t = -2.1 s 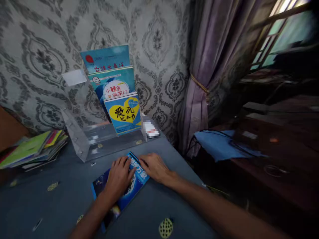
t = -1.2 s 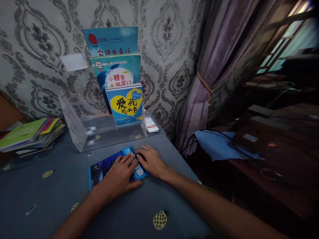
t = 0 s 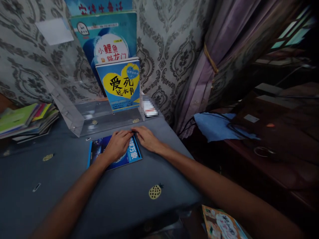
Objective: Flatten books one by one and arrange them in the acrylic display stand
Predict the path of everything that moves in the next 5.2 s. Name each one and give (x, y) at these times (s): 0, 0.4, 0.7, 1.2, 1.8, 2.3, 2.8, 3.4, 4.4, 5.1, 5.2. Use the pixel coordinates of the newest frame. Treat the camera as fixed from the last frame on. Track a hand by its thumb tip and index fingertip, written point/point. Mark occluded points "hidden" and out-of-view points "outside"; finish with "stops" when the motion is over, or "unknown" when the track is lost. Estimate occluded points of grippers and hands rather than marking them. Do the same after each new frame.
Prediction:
blue book with Earth cover: (115, 152) (114, 152) (114, 152) (114, 152) (114, 152) (114, 151) (113, 152) (112, 152) (111, 153) (121, 166) (121, 166)
left hand: (130, 139)/(135, 135) (129, 140)/(135, 137) (129, 140)/(135, 137) (129, 142)/(136, 141) (128, 146)/(136, 143) (129, 148)/(136, 144) (129, 152)/(138, 150) (127, 157)/(139, 153) (113, 144)/(117, 137) (136, 155)/(135, 149) (139, 158)/(139, 147)
right hand: (137, 134)/(129, 129) (137, 135)/(128, 131) (137, 135)/(128, 132) (137, 137)/(129, 135) (138, 141)/(130, 137) (139, 143)/(130, 139) (141, 150)/(131, 145) (147, 157)/(132, 151) (149, 169)/(136, 165) (144, 146)/(130, 139) (144, 148)/(129, 140)

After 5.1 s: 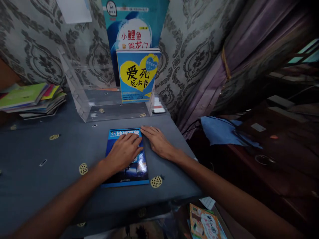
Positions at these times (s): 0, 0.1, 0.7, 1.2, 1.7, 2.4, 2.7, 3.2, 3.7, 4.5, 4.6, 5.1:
blue book with Earth cover: (126, 155) (126, 155) (125, 155) (126, 155) (126, 154) (125, 141) stops
left hand: (142, 146)/(141, 141) (145, 150)/(145, 139) (145, 149)/(144, 139) (145, 149)/(145, 145) (150, 176)/(145, 147) (143, 164)/(143, 142) (143, 162)/(142, 139) (143, 161)/(142, 139) (142, 161)/(143, 140) (143, 160)/(144, 145) stops
right hand: (150, 140)/(137, 130) (149, 141)/(136, 131) (149, 140)/(136, 132) (148, 143)/(136, 137) (149, 144)/(136, 137) (147, 137)/(134, 130) (145, 131)/(134, 125) (144, 135)/(133, 126) (149, 142)/(136, 135) (149, 143)/(135, 136) stops

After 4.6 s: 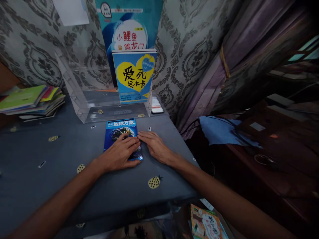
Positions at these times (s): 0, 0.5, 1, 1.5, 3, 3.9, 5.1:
left hand: (140, 160)/(142, 146) (141, 160)/(141, 147) (141, 159)/(142, 148) (142, 156)/(141, 151) (137, 165)/(141, 159) (131, 171)/(135, 160) (106, 175)/(110, 164)
right hand: (147, 144)/(134, 137) (147, 144)/(134, 138) (147, 145)/(134, 141) (147, 147)/(134, 142) (150, 163)/(136, 158) (147, 169)/(133, 165) (114, 168)/(106, 168)

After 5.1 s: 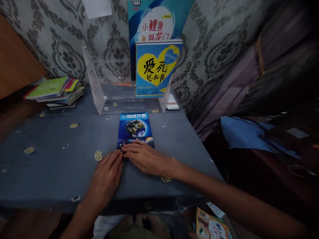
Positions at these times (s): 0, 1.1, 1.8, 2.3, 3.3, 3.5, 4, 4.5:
blue book with Earth cover: (135, 130) (135, 131) (134, 132) (135, 132) (140, 122) (140, 122) (140, 129) (138, 129)
left hand: (121, 163)/(125, 154) (124, 146)/(125, 147) (125, 122)/(120, 117) (125, 116)/(127, 117) (122, 103)/(124, 117) (122, 107)/(121, 121) (119, 113)/(125, 124) (121, 116)/(123, 127)
right hand: (128, 158)/(121, 157) (136, 132)/(138, 122) (138, 134)/(141, 123) (138, 132)/(141, 122) (158, 113)/(150, 113) (161, 117)/(152, 118) (159, 133)/(150, 127) (157, 135)/(154, 122)

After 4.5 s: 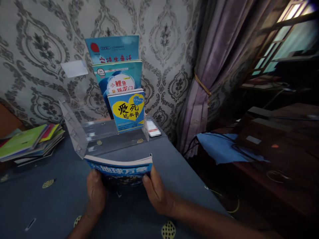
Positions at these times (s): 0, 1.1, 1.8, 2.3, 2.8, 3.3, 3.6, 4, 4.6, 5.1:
blue book with Earth cover: (121, 174) (122, 164) (124, 157) (125, 155) (133, 142) (133, 139) (135, 135) (135, 131) (127, 113) (129, 117)
left hand: (100, 166)/(105, 175) (113, 165)/(110, 166) (113, 165)/(111, 155) (115, 164)/(113, 153) (123, 147)/(122, 141) (123, 147)/(124, 138) (122, 145)/(123, 135) (122, 138)/(122, 130) (114, 122)/(110, 108) (118, 127)/(116, 116)
right hand: (142, 177)/(137, 160) (143, 161)/(138, 165) (147, 157)/(141, 157) (148, 157)/(142, 158) (152, 149)/(146, 141) (149, 143)/(146, 141) (146, 137)/(144, 135) (147, 133)/(145, 132) (143, 115)/(138, 113) (143, 118)/(139, 117)

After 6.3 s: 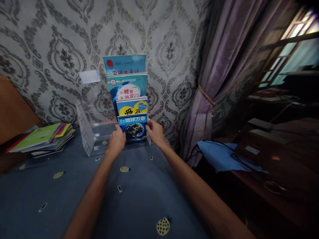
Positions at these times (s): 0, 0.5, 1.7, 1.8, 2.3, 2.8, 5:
left hand: (123, 132)/(120, 128) (124, 132)/(122, 129) (126, 131)/(119, 123) (126, 132)/(119, 122) (126, 133)/(123, 124) (113, 135)/(112, 134) unknown
right hand: (147, 126)/(145, 126) (148, 126)/(146, 124) (152, 121)/(149, 121) (153, 121)/(150, 121) (154, 118)/(151, 118) (144, 116)/(139, 113) (104, 181)/(106, 184)

